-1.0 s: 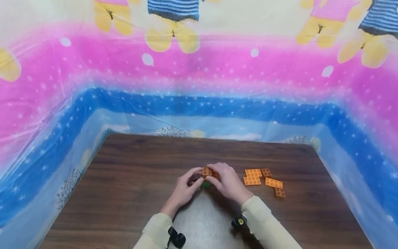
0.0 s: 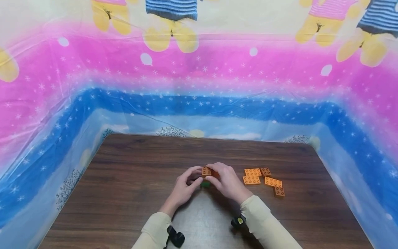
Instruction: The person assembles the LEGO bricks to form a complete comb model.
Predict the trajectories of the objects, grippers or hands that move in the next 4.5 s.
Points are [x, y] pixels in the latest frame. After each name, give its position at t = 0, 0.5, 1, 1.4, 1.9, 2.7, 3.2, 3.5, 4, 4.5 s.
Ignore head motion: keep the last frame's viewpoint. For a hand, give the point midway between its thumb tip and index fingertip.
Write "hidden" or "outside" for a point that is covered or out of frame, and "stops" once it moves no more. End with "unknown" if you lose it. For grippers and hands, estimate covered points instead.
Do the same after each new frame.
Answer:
right hand: [202, 170] [202, 170] [202, 168] [203, 169] [203, 169] [220, 167] [239, 177] [242, 179] stops

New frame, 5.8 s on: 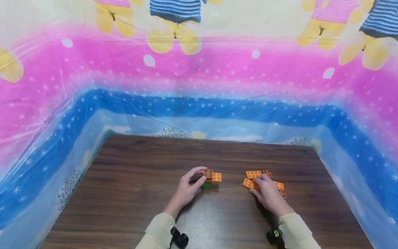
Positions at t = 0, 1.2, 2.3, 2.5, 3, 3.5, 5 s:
orange rectangular LEGO brick: [251, 184] [248, 177] [234, 171] [230, 170] [222, 170] [216, 172] [212, 172]
right hand: [245, 183] [242, 175] [228, 169] [225, 169] [217, 170] [211, 170] [208, 170]

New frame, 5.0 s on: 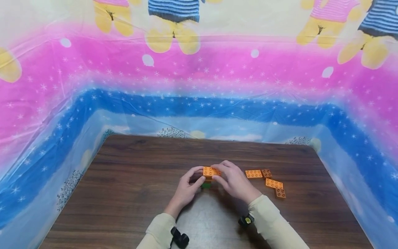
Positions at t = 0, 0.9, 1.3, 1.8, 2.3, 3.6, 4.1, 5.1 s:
right hand: [207, 170] [207, 169] [207, 169] [206, 169] [206, 169] [221, 171] [239, 171] [258, 171]

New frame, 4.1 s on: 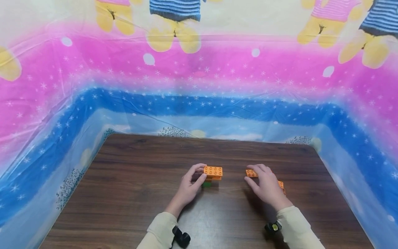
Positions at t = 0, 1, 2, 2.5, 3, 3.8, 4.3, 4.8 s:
brown square LEGO brick: [267, 172] [267, 172] [267, 172] [270, 170] [266, 165] [254, 164] [246, 165] [237, 163]
right hand: [240, 170] [258, 171] [260, 171] [262, 168] [259, 162] [247, 163] [239, 164] [230, 162]

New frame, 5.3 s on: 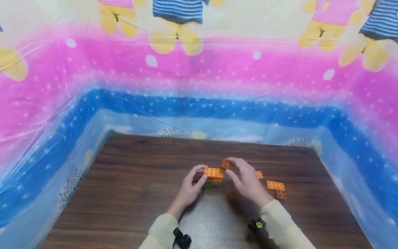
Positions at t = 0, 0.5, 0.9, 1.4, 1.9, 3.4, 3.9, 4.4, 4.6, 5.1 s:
brown square LEGO brick: [227, 164] [219, 165] [214, 167] [211, 169] stops
right hand: [221, 164] [214, 164] [209, 166] stops

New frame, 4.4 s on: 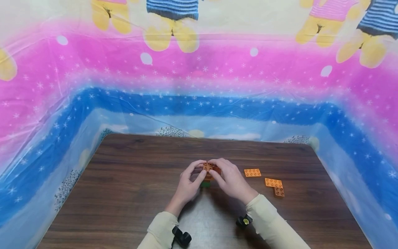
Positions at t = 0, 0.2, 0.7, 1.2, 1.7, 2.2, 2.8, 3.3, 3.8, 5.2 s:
right hand: [204, 165] [204, 165] [204, 166] [204, 166] [218, 161] [235, 162] [244, 167] [244, 170] [245, 171] [241, 169]

